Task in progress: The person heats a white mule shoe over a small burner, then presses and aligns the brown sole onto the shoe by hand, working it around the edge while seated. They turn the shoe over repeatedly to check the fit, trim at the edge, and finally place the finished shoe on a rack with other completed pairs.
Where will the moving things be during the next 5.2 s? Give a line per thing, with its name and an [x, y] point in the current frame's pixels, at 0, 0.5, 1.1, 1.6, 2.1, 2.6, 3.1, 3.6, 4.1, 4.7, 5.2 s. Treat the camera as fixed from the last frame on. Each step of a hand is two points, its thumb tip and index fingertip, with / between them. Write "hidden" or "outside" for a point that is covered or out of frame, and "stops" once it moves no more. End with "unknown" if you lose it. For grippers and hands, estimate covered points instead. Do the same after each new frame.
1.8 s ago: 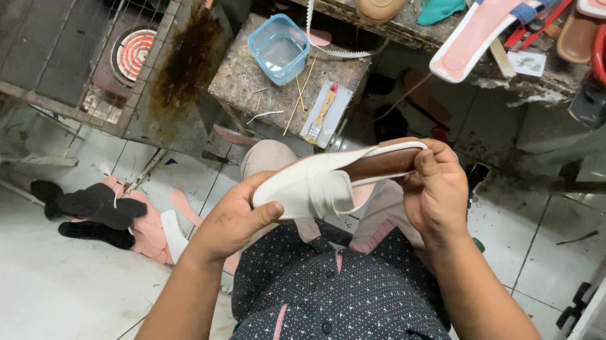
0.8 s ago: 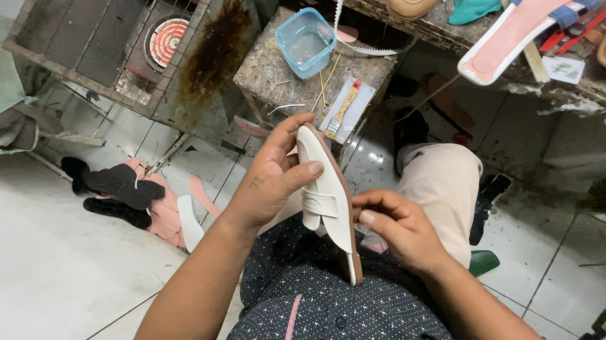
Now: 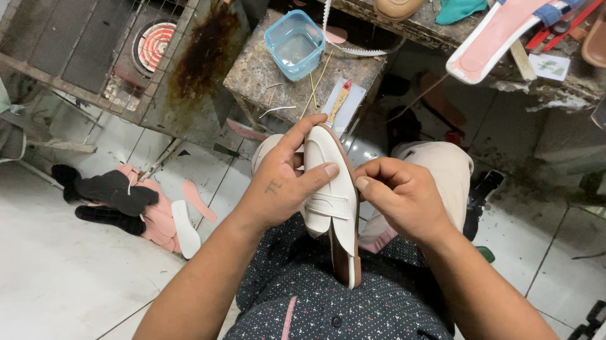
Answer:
white mule shoe with brown sole: [333, 200] [334, 201] [330, 206] [336, 210] [334, 197] [329, 194] [316, 161] [302, 183] [297, 170] [296, 168] [189, 172]
left hand: [332, 172]/[324, 117] [344, 196]/[325, 116] [338, 196]/[309, 124] [347, 204]/[332, 126] [342, 178]/[337, 108] [336, 174]/[324, 109] [326, 204]/[300, 143] [289, 198]/[302, 192] [299, 179]/[301, 168] [302, 178]/[304, 169] [187, 189]/[187, 181]
right hand: [363, 184]/[355, 183] [359, 197]/[357, 195] [356, 214]/[352, 198] [375, 213]/[361, 192] [365, 187]/[356, 182] [357, 185]/[346, 178] [342, 178]/[338, 154] [329, 175]/[335, 125] [330, 173]/[325, 165] [327, 170]/[322, 164] [340, 178]/[329, 167]

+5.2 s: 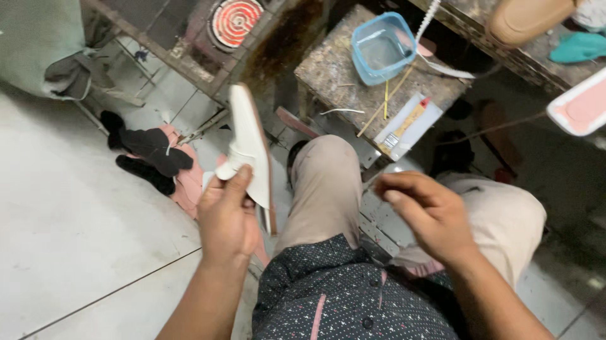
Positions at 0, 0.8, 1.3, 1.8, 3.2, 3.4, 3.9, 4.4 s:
white mule shoe with brown sole: [249, 156] [160, 119] [205, 34] [221, 23] [220, 23] [220, 22] [157, 97] [287, 172]
left hand: [245, 173]/[245, 164] [167, 115]/[169, 113] [220, 40]/[219, 33] [236, 38]/[228, 43] [237, 42]/[230, 45] [237, 39]/[229, 40] [167, 98]/[166, 100] [274, 191]/[276, 182]
right hand: [398, 198]/[389, 184] [523, 198]/[530, 196] [529, 188]/[543, 189] [533, 189]/[542, 196] [526, 190]/[537, 192] [527, 193]/[539, 195] [515, 198]/[522, 199] [386, 197]/[378, 185]

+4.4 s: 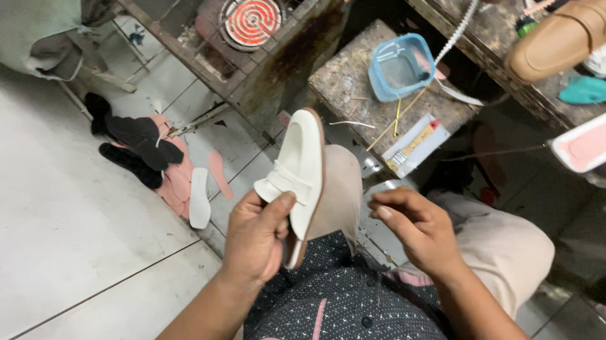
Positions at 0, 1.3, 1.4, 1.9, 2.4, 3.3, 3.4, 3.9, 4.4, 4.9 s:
white mule shoe with brown sole: [297, 181] [344, 200] stops
left hand: [283, 199]/[285, 190] [357, 210]/[364, 208] [357, 210]/[364, 210] [358, 211]/[365, 210] [350, 206]/[359, 200] [353, 207]/[361, 204] [354, 208]/[363, 205] [364, 212]/[366, 214] [355, 209]/[364, 207] [355, 208]/[362, 206]
right hand: [391, 213]/[383, 200] [375, 204]/[369, 203] [373, 204]/[367, 204] [374, 198]/[369, 205] [374, 203]/[366, 198] [374, 201]/[366, 202] [376, 202]/[368, 206] [374, 201]/[372, 209] [379, 195]/[371, 200] [378, 196]/[368, 199]

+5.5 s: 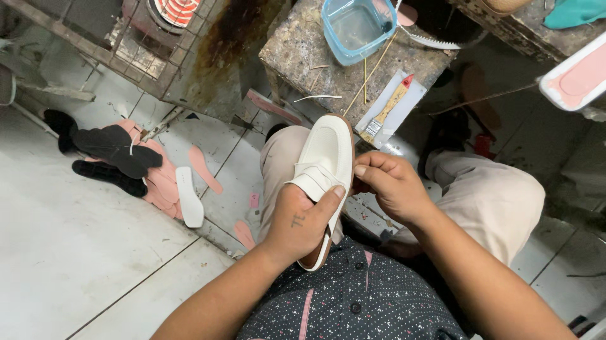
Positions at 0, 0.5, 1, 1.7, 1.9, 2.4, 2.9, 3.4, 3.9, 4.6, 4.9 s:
white mule shoe with brown sole: [322, 179] [279, 170] [128, 132] outside outside [117, 57] [204, 189] [366, 178] [369, 208] [389, 225] [404, 246]
left hand: [341, 190]/[346, 190] [282, 174]/[289, 170] [140, 120]/[149, 130] [167, 16]/outside [167, 21]/[167, 0] [143, 61]/[126, 57] [171, 182]/[192, 164] [297, 168]/[360, 148] [317, 166]/[390, 175] [349, 235]/[391, 162] [363, 218]/[407, 220]
right hand: [361, 170]/[351, 173] [390, 163]/[379, 156] [499, 158]/[507, 153] [510, 151]/[524, 154] [509, 148]/[525, 152] [506, 159]/[519, 160] [368, 200]/[361, 178] [385, 252]/[391, 207] [394, 226]/[431, 199] [420, 237]/[388, 204] [458, 255]/[396, 203]

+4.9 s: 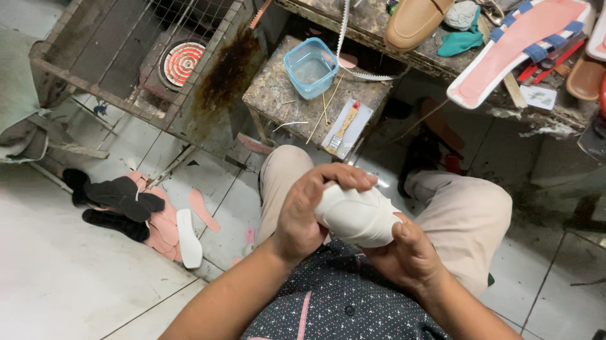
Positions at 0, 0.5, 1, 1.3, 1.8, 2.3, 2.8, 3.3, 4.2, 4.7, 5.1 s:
white mule shoe with brown sole: [358, 217] [341, 198] [345, 199] [342, 199] [335, 191] [302, 168] [325, 166] [355, 199] [425, 207] [438, 213] [466, 282]
left hand: [310, 181]/[349, 188] [314, 137]/[335, 130] [331, 197]/[337, 123] [327, 200]/[334, 124] [317, 170]/[328, 131] [251, 126]/[302, 117] [278, 131]/[318, 124] [313, 146]/[325, 158] [423, 235]/[427, 214] [437, 254]/[442, 226] [423, 290]/[444, 273]
right hand: [404, 223]/[359, 198] [376, 214]/[352, 194] [369, 206]/[348, 193] [368, 208]/[347, 197] [363, 206]/[350, 198] [371, 212]/[360, 206] [368, 235]/[362, 219] [405, 245]/[404, 229] [398, 295]/[438, 252] [416, 287]/[426, 262] [528, 310]/[526, 280]

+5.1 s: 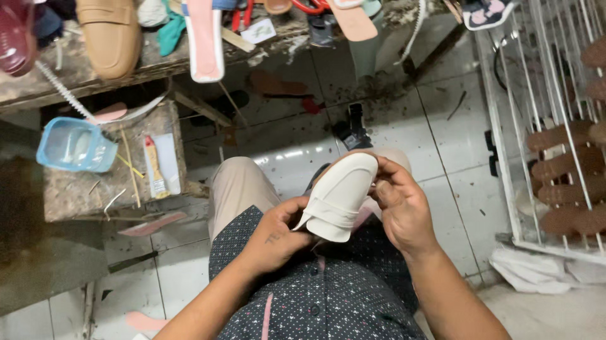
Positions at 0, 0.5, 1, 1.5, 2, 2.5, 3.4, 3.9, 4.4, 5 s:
white mule shoe with brown sole: [336, 202] [327, 220] [311, 237] [284, 200] [278, 245] [308, 259] [310, 233] [321, 166] [320, 166] [337, 151]
left hand: [313, 238]/[322, 208] [308, 233]/[319, 224] [293, 253]/[294, 240] [286, 239]/[285, 213] [231, 228]/[244, 213] [267, 243]/[280, 224] [262, 177]/[305, 179] [297, 120]/[341, 138] [308, 128]/[342, 151] [338, 114]/[356, 131]
right hand: [381, 186]/[372, 162] [365, 206]/[361, 177] [335, 211]/[333, 205] [306, 260]/[300, 227] [331, 237]/[323, 232] [353, 262]/[350, 257] [344, 267]/[336, 251] [410, 202]/[416, 181] [399, 207]/[402, 200] [421, 189]/[424, 185]

